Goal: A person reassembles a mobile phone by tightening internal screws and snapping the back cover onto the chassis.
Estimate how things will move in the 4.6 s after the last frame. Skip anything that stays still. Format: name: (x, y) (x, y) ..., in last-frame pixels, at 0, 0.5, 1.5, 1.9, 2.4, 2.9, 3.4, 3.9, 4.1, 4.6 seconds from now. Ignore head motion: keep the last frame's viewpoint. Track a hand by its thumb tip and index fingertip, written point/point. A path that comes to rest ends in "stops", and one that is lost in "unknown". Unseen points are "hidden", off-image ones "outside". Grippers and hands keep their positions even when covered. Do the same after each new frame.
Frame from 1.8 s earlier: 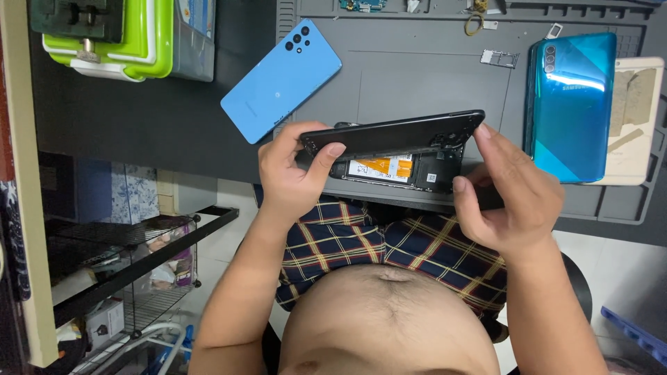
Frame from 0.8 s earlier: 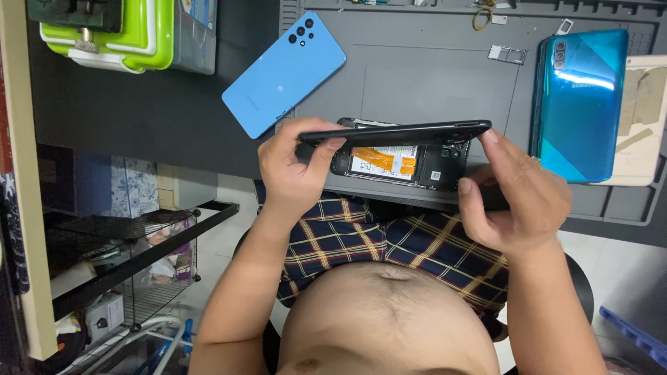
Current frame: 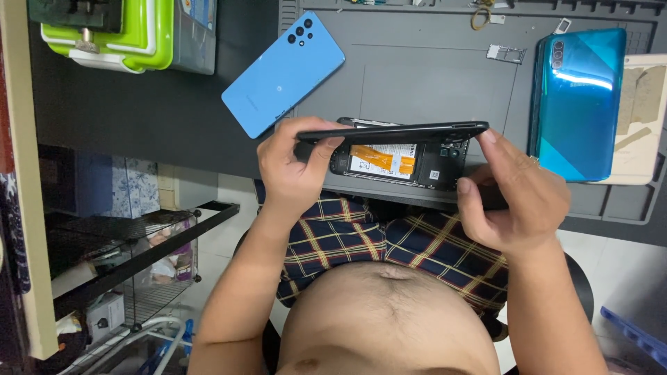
black phone back cover: (394, 134) (394, 134) (394, 133) (394, 134) (399, 139) (402, 161) (405, 158) (396, 78) (387, 87) (361, 87)
black phone chassis with screen: (399, 160) (399, 160) (399, 160) (399, 160) (399, 160) (399, 160) (399, 160) (384, 155) (371, 163) (418, 170)
left hand: (336, 133)/(330, 125) (336, 133)/(329, 125) (340, 141)/(327, 126) (339, 141)/(328, 126) (341, 146)/(329, 128) (343, 144)/(341, 150) (338, 142)/(346, 151) (342, 81)/(329, 43) (334, 85)/(325, 40) (285, 85)/(306, 57)
right hand: (474, 170)/(480, 140) (473, 170)/(479, 140) (468, 167)/(476, 135) (467, 167)/(475, 136) (475, 162)/(491, 138) (501, 166)/(486, 143) (498, 156)/(469, 137) (424, 192)/(440, 134) (419, 190)/(410, 145) (504, 183)/(494, 155)

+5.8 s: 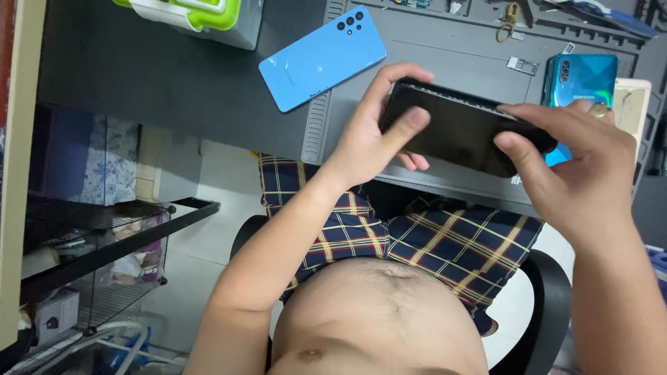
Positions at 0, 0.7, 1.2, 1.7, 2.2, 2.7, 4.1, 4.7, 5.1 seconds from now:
black phone back cover: (459, 95) (470, 86) (479, 129) (454, 136) (473, 102) hidden (474, 156) (462, 166) (468, 148)
black phone chassis with screen: (469, 129) (469, 121) (478, 143) (458, 144) (473, 122) (516, 120) (480, 165) (465, 167) (473, 152)
left hand: (426, 112)/(428, 83) (425, 100)/(427, 70) (440, 132)/(452, 116) (442, 141)/(450, 129) (420, 108)/(423, 90) (458, 138)/(439, 121) (479, 170)/(491, 152) (477, 177)/(487, 159) (485, 166)/(482, 144)
right hand: (499, 134)/(508, 112) (511, 143)/(522, 100) (525, 153)/(520, 142) (482, 146)/(473, 135) (497, 144)/(492, 139) (547, 137)/(510, 138) (510, 170)/(513, 161) (497, 167)/(490, 165) (500, 162)/(496, 155)

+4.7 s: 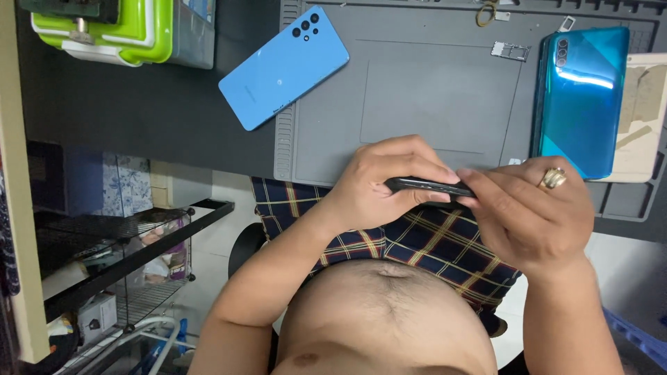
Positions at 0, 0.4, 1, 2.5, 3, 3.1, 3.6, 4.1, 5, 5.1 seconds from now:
black phone back cover: (432, 185) (436, 166) (447, 205) (434, 231) (454, 243) (457, 243) (495, 256) (491, 238) (483, 138) (469, 138)
black phone chassis with screen: (432, 190) (438, 174) (447, 213) (433, 235) (452, 247) (455, 247) (492, 260) (491, 240) (483, 165) (470, 162)
left hand: (448, 199)/(455, 180) (452, 188)/(449, 163) (461, 229)/(448, 191) (456, 234)/(456, 218) (421, 215)/(466, 220) (413, 224)/(461, 223) (468, 213)/(471, 240) (509, 245)/(471, 231) (431, 183)/(448, 145) (419, 173)/(438, 142)
right hand: (473, 184)/(465, 181) (472, 181)/(471, 171) (476, 222)/(475, 199) (456, 227)/(476, 231) (502, 248)/(486, 224) (506, 238)/(487, 225) (497, 272)/(515, 229) (501, 212)/(489, 215) (561, 185)/(568, 154) (543, 175)/(540, 156)

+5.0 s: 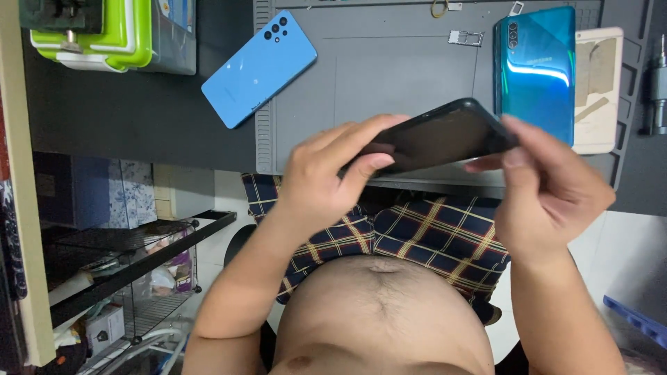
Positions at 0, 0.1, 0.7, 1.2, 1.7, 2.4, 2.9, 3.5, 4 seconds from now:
black phone back cover: (432, 112) (422, 115) (411, 147) (422, 154) hidden hidden hidden hidden hidden
black phone chassis with screen: (436, 139) (425, 137) (411, 153) (422, 158) (375, 140) (384, 139) (393, 152) (385, 170) (368, 154)
left hand: (387, 156)/(400, 121) (376, 149)/(391, 119) (367, 148)/(389, 139) (374, 152)/(395, 144) (337, 146)/(345, 124) (347, 150)/(353, 124) (362, 153)/(361, 136) (349, 163)/(351, 151) (339, 151)/(340, 129)
right hand: (511, 152)/(514, 123) (496, 145)/(493, 129) (480, 152)/(469, 152) (487, 159)/(468, 134) (440, 142)/(434, 132) (464, 133)/(457, 128) (470, 162)/(452, 146) (443, 171)/(439, 155) (428, 169)/(425, 156)

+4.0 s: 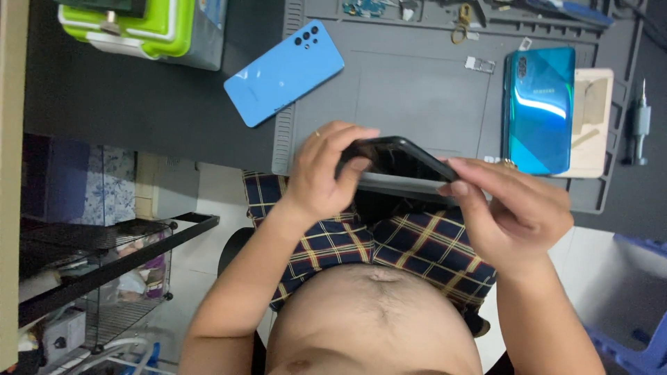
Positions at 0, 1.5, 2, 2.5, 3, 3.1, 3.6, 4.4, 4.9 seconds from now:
black phone chassis with screen: (398, 159) (432, 147) (440, 152) (441, 147) (439, 140) (439, 139) (441, 137) (395, 124) (394, 124)
left hand: (366, 155)/(371, 134) (462, 168)/(426, 106) (467, 177)/(438, 113) (468, 170)/(438, 105) (467, 162)/(430, 97) (469, 159)/(432, 96) (475, 160)/(444, 91) (421, 104)/(379, 61) (420, 105)/(378, 60)
right hand: (458, 176)/(457, 163) (450, 199)/(456, 189) (449, 214)/(460, 201) (444, 210)/(444, 202) (442, 208)/(437, 192) (443, 208)/(436, 187) (440, 207)/(432, 198) (437, 182)/(424, 179) (435, 197)/(428, 177)

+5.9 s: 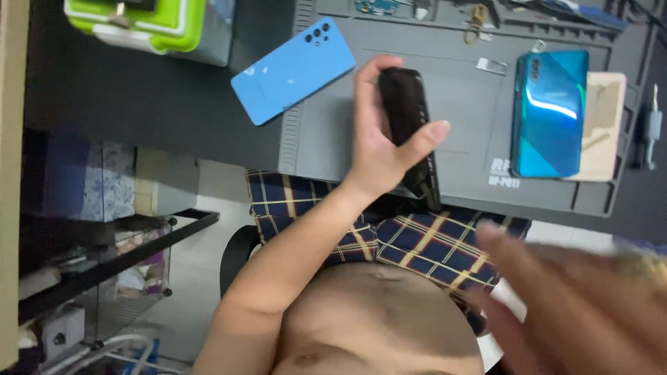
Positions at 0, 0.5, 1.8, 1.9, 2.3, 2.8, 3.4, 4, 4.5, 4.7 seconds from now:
black phone chassis with screen: (410, 133) (423, 128) (433, 142) (437, 145) (456, 165) (456, 158) (454, 158) (450, 151) (452, 141) (458, 145)
left hand: (443, 127)/(403, 67) (450, 116)/(414, 63) (470, 171)/(424, 93) (475, 173)/(427, 97) (492, 184)/(450, 124) (491, 177)/(452, 116) (490, 176)/(449, 115) (491, 171)/(449, 107) (495, 161)/(454, 97) (497, 166)/(461, 101)

